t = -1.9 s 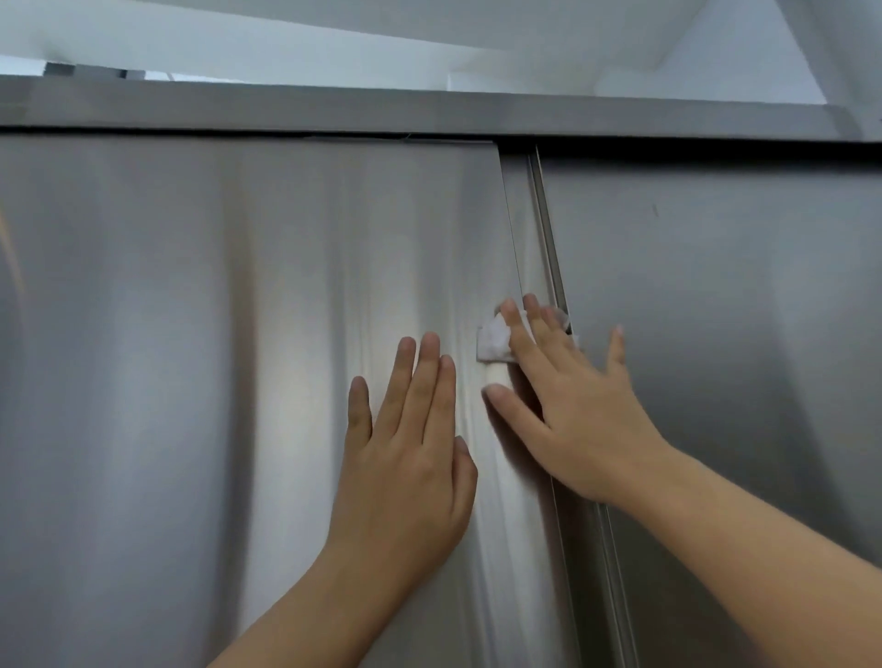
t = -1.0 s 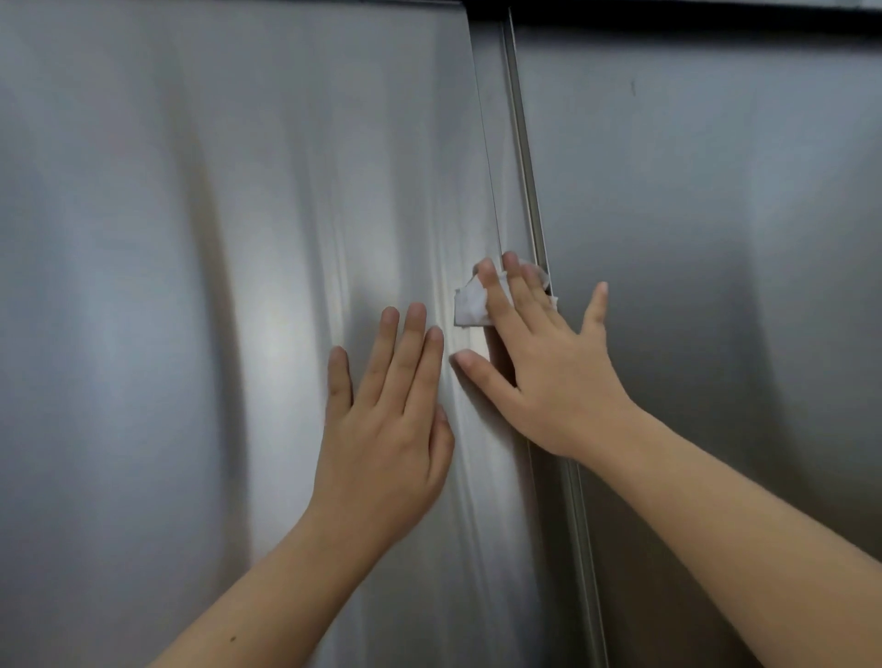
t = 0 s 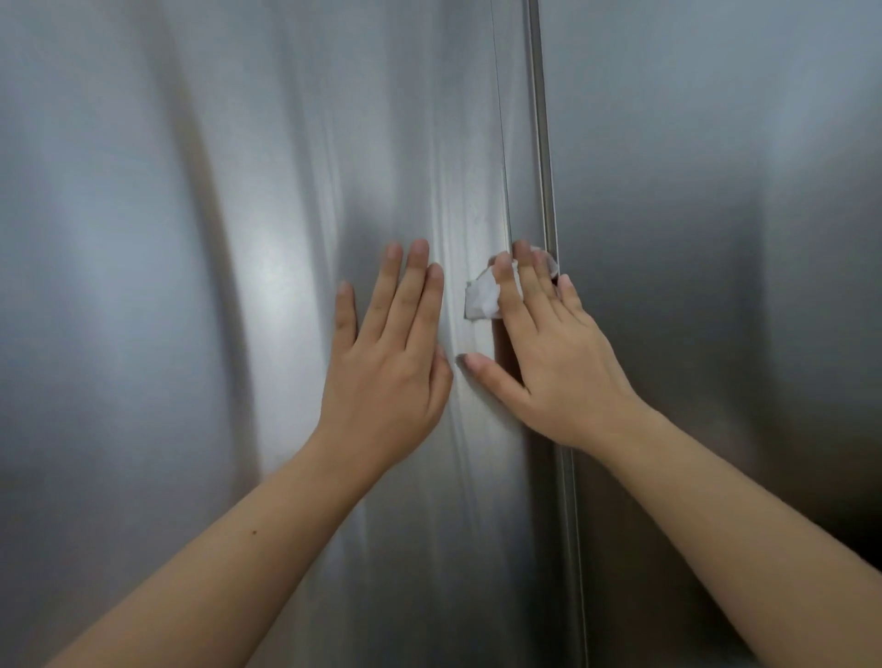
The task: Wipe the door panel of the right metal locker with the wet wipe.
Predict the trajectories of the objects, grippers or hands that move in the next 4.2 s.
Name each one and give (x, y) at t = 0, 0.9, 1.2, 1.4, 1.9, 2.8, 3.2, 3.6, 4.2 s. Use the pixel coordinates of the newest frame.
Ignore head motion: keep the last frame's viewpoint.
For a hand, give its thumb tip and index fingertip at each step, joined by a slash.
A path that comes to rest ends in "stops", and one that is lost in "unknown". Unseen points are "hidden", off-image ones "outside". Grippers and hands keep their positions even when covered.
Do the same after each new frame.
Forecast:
white wet wipe: (504, 285) (513, 423) (523, 475) (520, 454) (528, 514) (540, 649) (541, 664) outside outside
left hand: (431, 334)/(422, 258) (449, 418)/(444, 342) (452, 456)/(457, 381) (454, 472)/(458, 399) (461, 513)/(475, 439) (480, 586)/(503, 515) (484, 590)/(503, 515) (485, 590)/(502, 515) outside/(517, 598)
right hand: (465, 341)/(508, 246) (475, 491)/(513, 392) (487, 539)/(517, 439) (484, 518)/(516, 421) (494, 580)/(519, 480) outside/(529, 610) outside/(538, 621) outside outside

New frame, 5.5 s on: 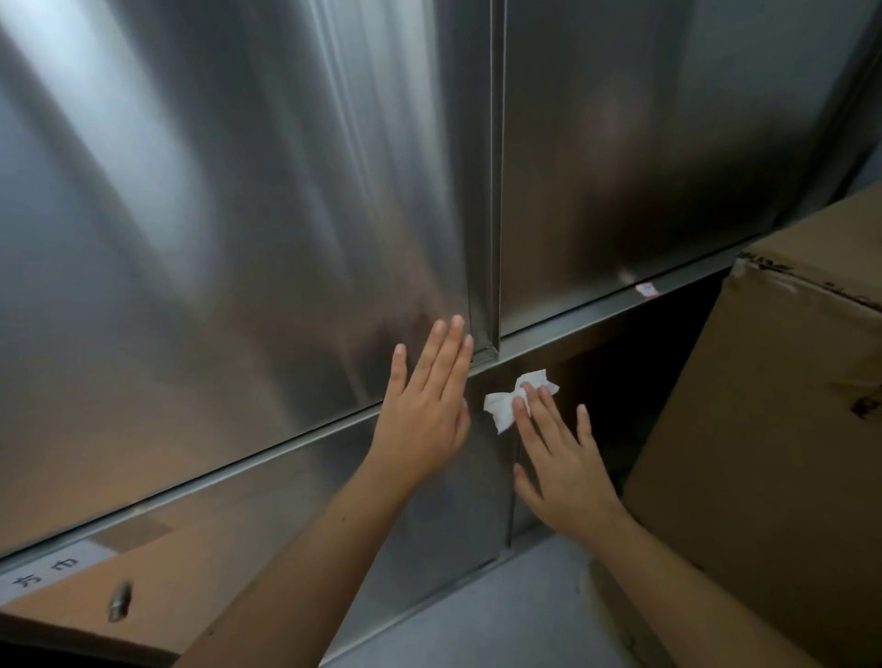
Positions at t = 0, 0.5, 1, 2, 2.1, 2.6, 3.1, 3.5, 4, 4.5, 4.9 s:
white wet wipe: (521, 399) (527, 397) (519, 394) (510, 377) (511, 379) (514, 377) (497, 394) (486, 392) (487, 408) (486, 415) (488, 420)
left hand: (454, 391)/(459, 328) (487, 405)/(495, 356) (498, 401)/(497, 363) (483, 409)/(485, 378) (484, 407)/(483, 377) (484, 406)/(484, 377) (475, 411)/(480, 381) (465, 416)/(469, 386) (465, 417)/(469, 387) (468, 420)/(470, 387) (470, 423)/(472, 389)
right hand: (514, 461)/(519, 394) (524, 447)/(528, 387) (505, 432)/(514, 388) (497, 411)/(510, 363) (493, 415)/(510, 366) (496, 412)/(510, 362) (477, 429)/(495, 380) (473, 425)/(485, 378) (474, 441)/(483, 394) (472, 445)/(487, 400) (468, 447)/(482, 412)

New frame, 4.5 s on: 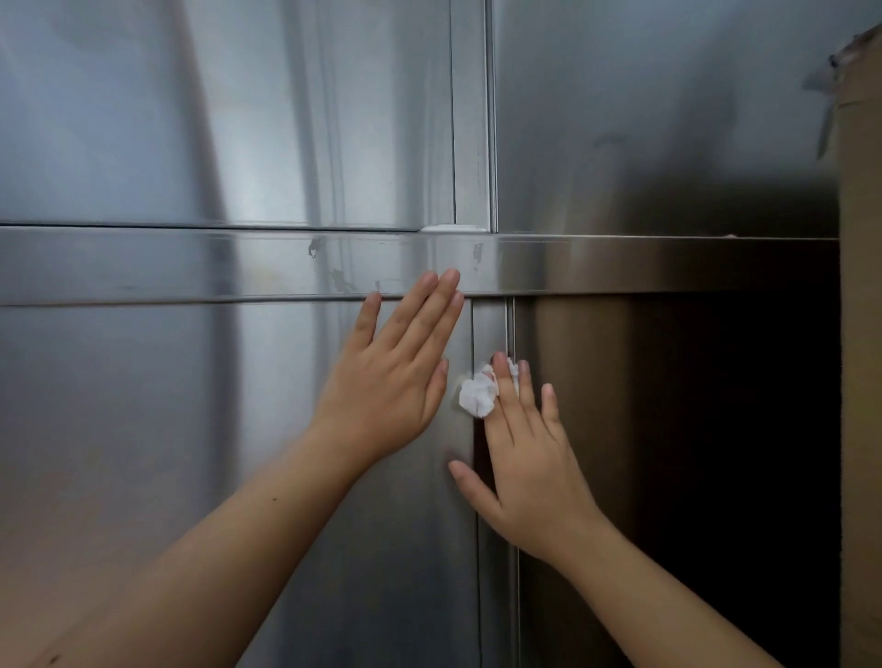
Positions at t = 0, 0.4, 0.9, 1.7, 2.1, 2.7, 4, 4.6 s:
white wet wipe: (482, 390) (483, 390) (495, 354) (494, 353) (497, 348) (496, 387) (500, 495) (503, 561)
left hand: (441, 347)/(451, 284) (444, 348)/(453, 284) (442, 348)/(451, 285) (440, 346)/(451, 282) (440, 348)/(452, 282) (439, 349)/(452, 283) (441, 398)/(452, 333) (463, 538)/(469, 472)
right hand: (451, 446)/(487, 368) (444, 451)/(472, 365) (446, 406)/(488, 333) (444, 407)/(488, 333) (447, 393)/(491, 325) (453, 439)/(489, 365) (450, 554)/(495, 468) (441, 637)/(493, 535)

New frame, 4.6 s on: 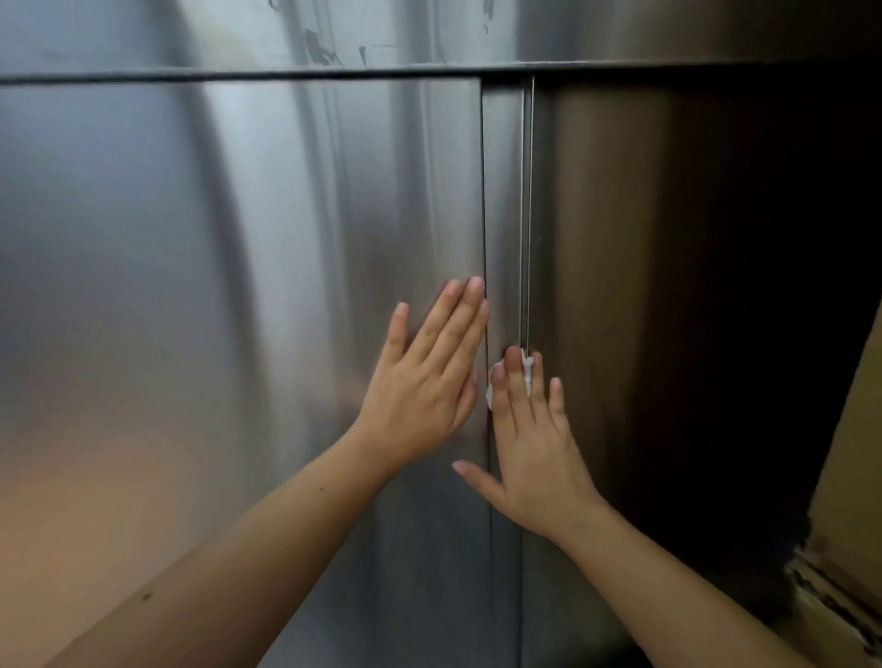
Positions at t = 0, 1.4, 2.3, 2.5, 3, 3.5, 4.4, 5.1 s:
white wet wipe: (511, 380) (510, 462) (510, 562) (511, 551) (511, 585) (510, 617) (507, 653) outside
left hand: (472, 356)/(479, 292) (477, 493)/(482, 442) (489, 546)/(473, 485) (494, 569)/(476, 510) (498, 613)/(483, 559) (494, 647)/(480, 594) outside/(478, 625) outside/(479, 631)
right hand: (453, 440)/(503, 360) (465, 523)/(504, 440) (478, 615)/(503, 536) (468, 606)/(504, 531) (475, 644)/(503, 566) outside/(503, 598) outside/(503, 639) outside

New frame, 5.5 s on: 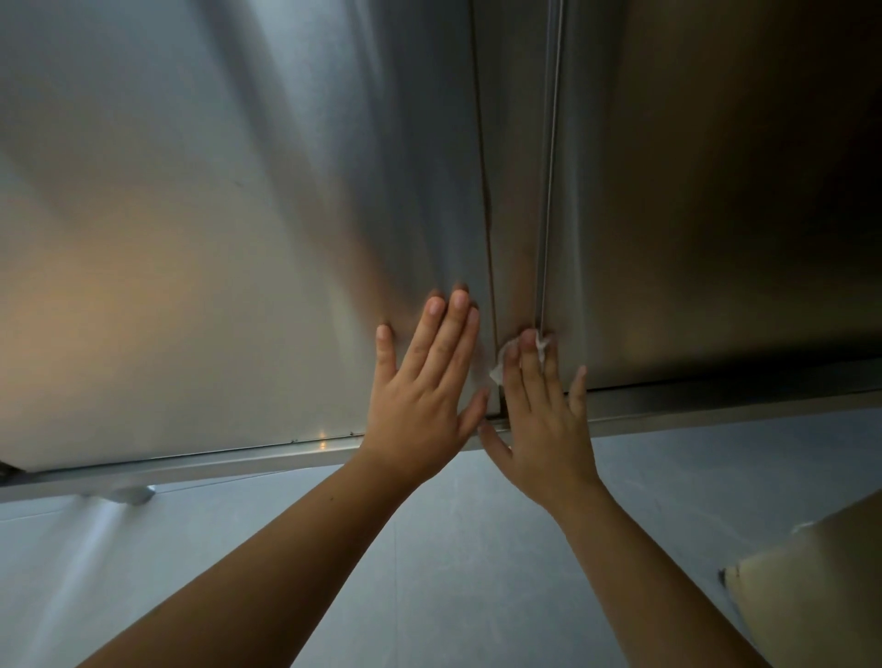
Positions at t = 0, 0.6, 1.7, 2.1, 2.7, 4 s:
white wet wipe: (520, 357) (521, 375) (518, 242) outside hidden hidden
left hand: (490, 380)/(471, 301) (494, 377)/(471, 301) (471, 187)/(442, 46) outside unknown
right hand: (479, 410)/(517, 340) (485, 417)/(518, 349) (473, 305)/(505, 203) (433, 31)/outside unknown

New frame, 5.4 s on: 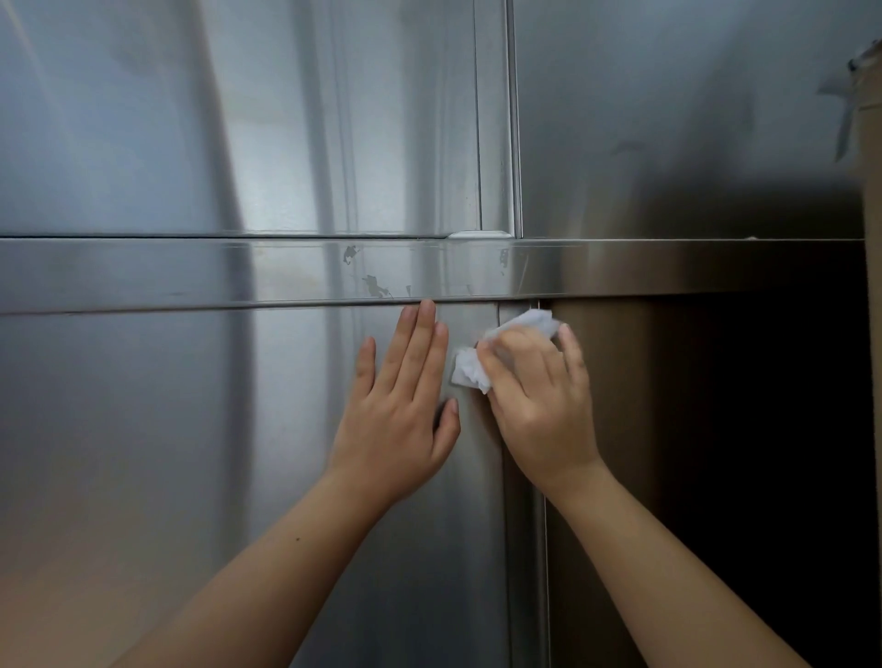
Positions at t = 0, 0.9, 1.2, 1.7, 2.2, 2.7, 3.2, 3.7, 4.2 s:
white wet wipe: (504, 346) (499, 335) (499, 333) (496, 335) (497, 334) (496, 341) (492, 336) (487, 342) (489, 379)
left hand: (447, 389)/(432, 317) (447, 386)/(433, 315) (443, 390)/(432, 318) (439, 391)/(431, 317) (436, 390)/(429, 317) (434, 389)/(430, 321) (421, 409)/(426, 341) (411, 413)/(417, 346) (410, 414)/(417, 347)
right hand: (498, 352)/(493, 337) (459, 390)/(478, 320) (457, 390)/(479, 316) (451, 394)/(473, 315) (458, 392)/(473, 315) (453, 405)/(474, 326) (447, 396)/(468, 316) (442, 405)/(462, 325) (442, 443)/(464, 364)

